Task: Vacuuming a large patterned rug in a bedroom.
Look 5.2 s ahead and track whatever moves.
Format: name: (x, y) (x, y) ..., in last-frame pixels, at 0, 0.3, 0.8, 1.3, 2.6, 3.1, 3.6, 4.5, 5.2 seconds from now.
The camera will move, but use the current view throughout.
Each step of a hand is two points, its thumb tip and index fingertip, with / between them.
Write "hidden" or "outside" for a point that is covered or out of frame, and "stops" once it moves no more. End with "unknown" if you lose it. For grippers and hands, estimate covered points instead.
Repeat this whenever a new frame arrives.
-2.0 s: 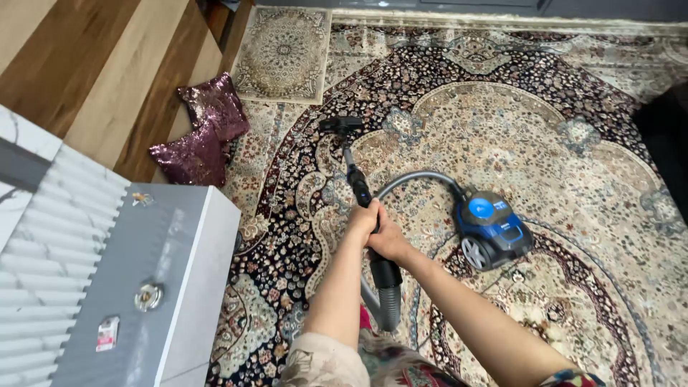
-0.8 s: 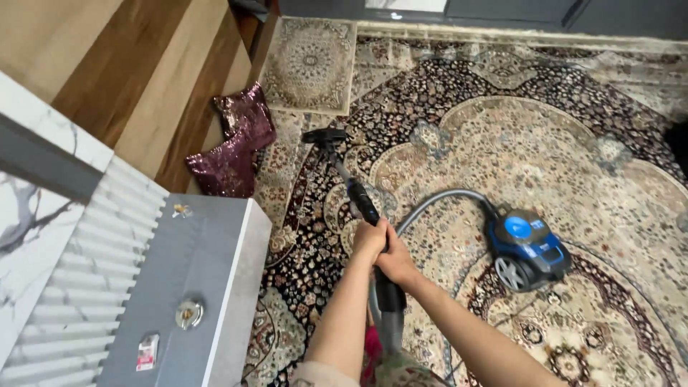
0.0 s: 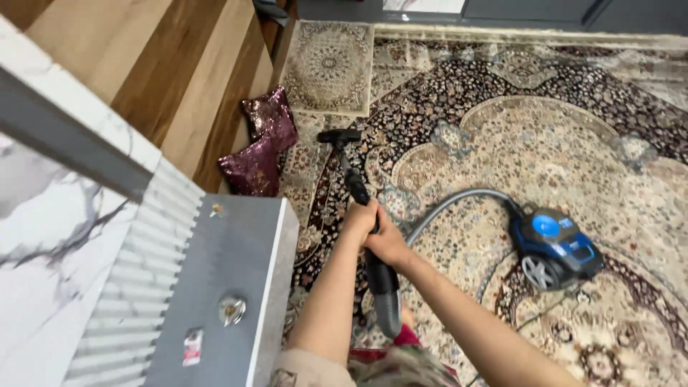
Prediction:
vacuum wand with floor head and hose: (357, 188) (345, 214) (345, 188) (358, 222) (322, 177) (327, 208) (319, 272) outside outside
blue and black vacuum canister: (554, 246) (554, 246) (554, 246) (554, 246) (554, 246) (554, 246) (554, 246) outside outside
left hand: (375, 199)/(368, 210) (371, 212)/(368, 224) (373, 180)/(369, 198) (387, 234)/(381, 248) (340, 189)/(334, 205) (344, 219)/(325, 231) (340, 279)/(336, 295) outside outside
right hand: (356, 238)/(364, 204) (349, 271)/(352, 230) (354, 230)/(354, 198) (362, 292)/(379, 239) (319, 228)/(339, 188) (317, 264)/(341, 224) (323, 352)/(335, 290) outside outside

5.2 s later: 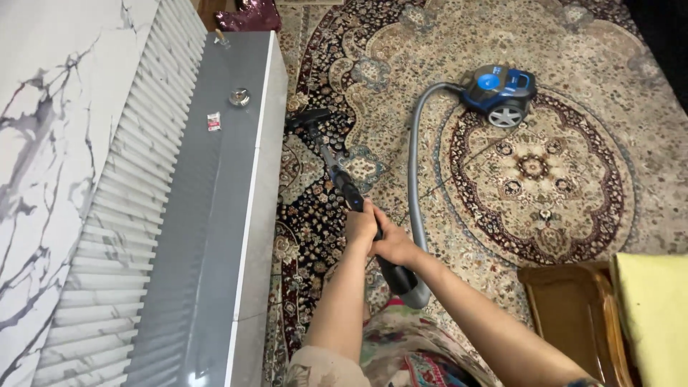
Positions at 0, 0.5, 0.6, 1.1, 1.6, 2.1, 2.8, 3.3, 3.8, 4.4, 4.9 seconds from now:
vacuum wand with floor head and hose: (349, 190) (383, 261) (393, 274) (420, 321) (411, 266) (372, 139) (333, 13) outside outside (363, 69) (369, 128)
blue and black vacuum canister: (498, 94) (524, 129) (519, 126) (527, 149) (520, 130) (495, 111) stops
left hand: (368, 200)/(366, 215) (405, 270)/(395, 284) (421, 282)/(413, 293) (446, 315)/(440, 320) (434, 279)/(422, 286) (393, 153)/(380, 163) (342, 27)/(338, 40) outside/(339, 3) outside/(359, 18) (385, 77)/(379, 98) (391, 137)/(384, 152)
right hand: (368, 252)/(369, 200) (396, 338)/(406, 280) (407, 351)/(418, 297) outside/(443, 359) (417, 345)/(439, 298) (371, 183)/(392, 152) (331, 36)/(345, 10) outside (337, 4)/outside (364, 89)/(369, 79) (368, 157)/(374, 144)

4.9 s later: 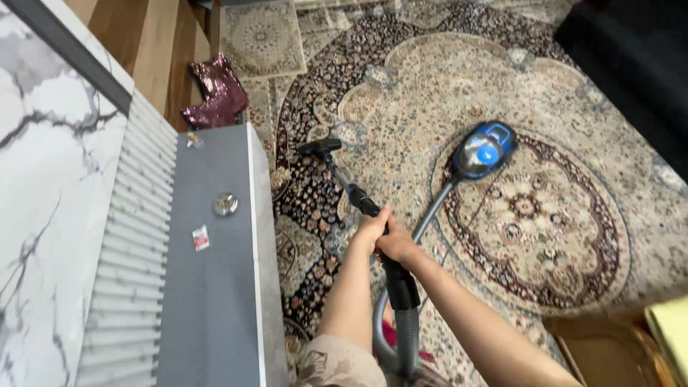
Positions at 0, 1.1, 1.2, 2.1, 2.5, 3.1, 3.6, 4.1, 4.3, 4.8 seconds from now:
vacuum wand with floor head and hose: (364, 202) (486, 348) (493, 364) (403, 237) (370, 162) (347, 81) (324, 23) outside outside outside
left hand: (388, 207)/(382, 219) (516, 341)/(508, 347) (523, 361)/(517, 367) (425, 251)/(420, 258) (391, 174)/(388, 182) (362, 98)/(361, 111) (341, 38)/(341, 54) outside/(324, 10) outside/(320, 2) outside
right hand: (373, 241)/(374, 223) outside outside (410, 286)/(422, 259) (372, 193)/(383, 172) (348, 97)/(358, 84) (323, 31)/(330, 25) outside outside outside

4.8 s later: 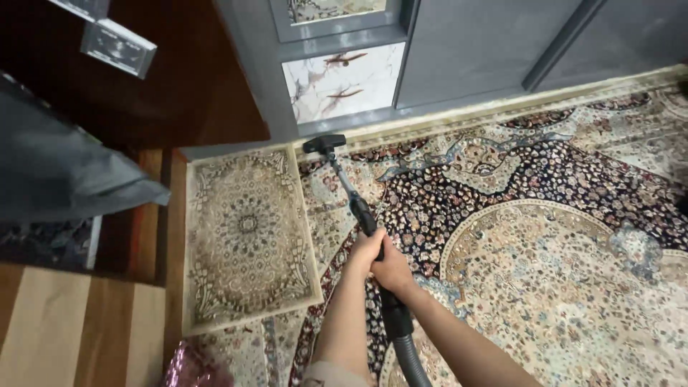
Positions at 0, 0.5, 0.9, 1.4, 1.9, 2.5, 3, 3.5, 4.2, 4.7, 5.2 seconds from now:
vacuum wand with floor head and hose: (363, 215) (397, 211) (428, 273) (451, 342) outside outside outside outside outside outside hidden
left hand: (383, 230)/(378, 240) (425, 224)/(417, 232) (453, 284)/(440, 289) (475, 348)/(461, 350) outside outside outside outside outside outside unknown
right hand: (368, 260)/(378, 236) (410, 261)/(417, 234) (447, 341)/(454, 302) outside outside outside outside outside unknown

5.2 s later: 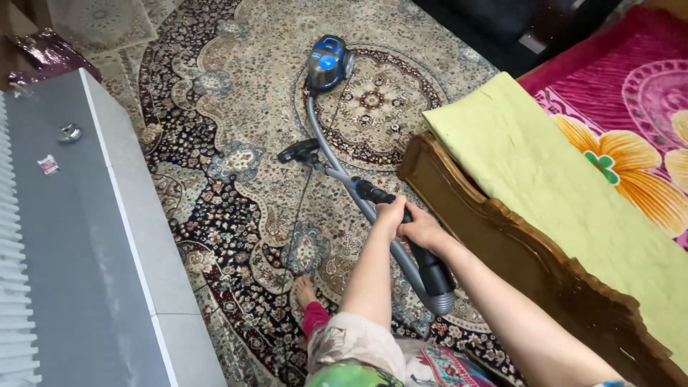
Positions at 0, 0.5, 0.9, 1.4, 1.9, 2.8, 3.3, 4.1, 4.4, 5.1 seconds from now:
vacuum wand with floor head and hose: (373, 192) (370, 199) (327, 157) (299, 109) (268, 67) outside outside outside outside outside
left hand: (403, 195)/(397, 208) (390, 208)/(391, 217) (349, 167)/(350, 176) (321, 121)/(317, 125) (287, 77)/(292, 90) (236, 4)/(235, 16) outside outside outside outside
right hand: (398, 231)/(397, 201) (385, 238)/(390, 207) (337, 188)/(345, 161) (297, 124)/(308, 106) (269, 77)/(278, 67) outside outside outside outside outside

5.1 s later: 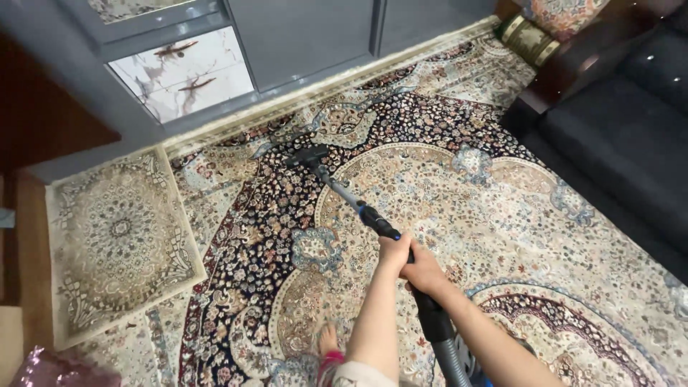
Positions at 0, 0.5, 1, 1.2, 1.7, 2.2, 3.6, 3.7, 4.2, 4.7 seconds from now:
vacuum wand with floor head and hose: (380, 224) (423, 323) outside outside outside outside outside outside outside hidden
left hand: (409, 232)/(387, 239) (465, 341)/(428, 335) outside outside outside outside outside outside outside outside
right hand: (395, 267)/(401, 244) outside/(453, 372) outside outside outside outside outside outside unknown

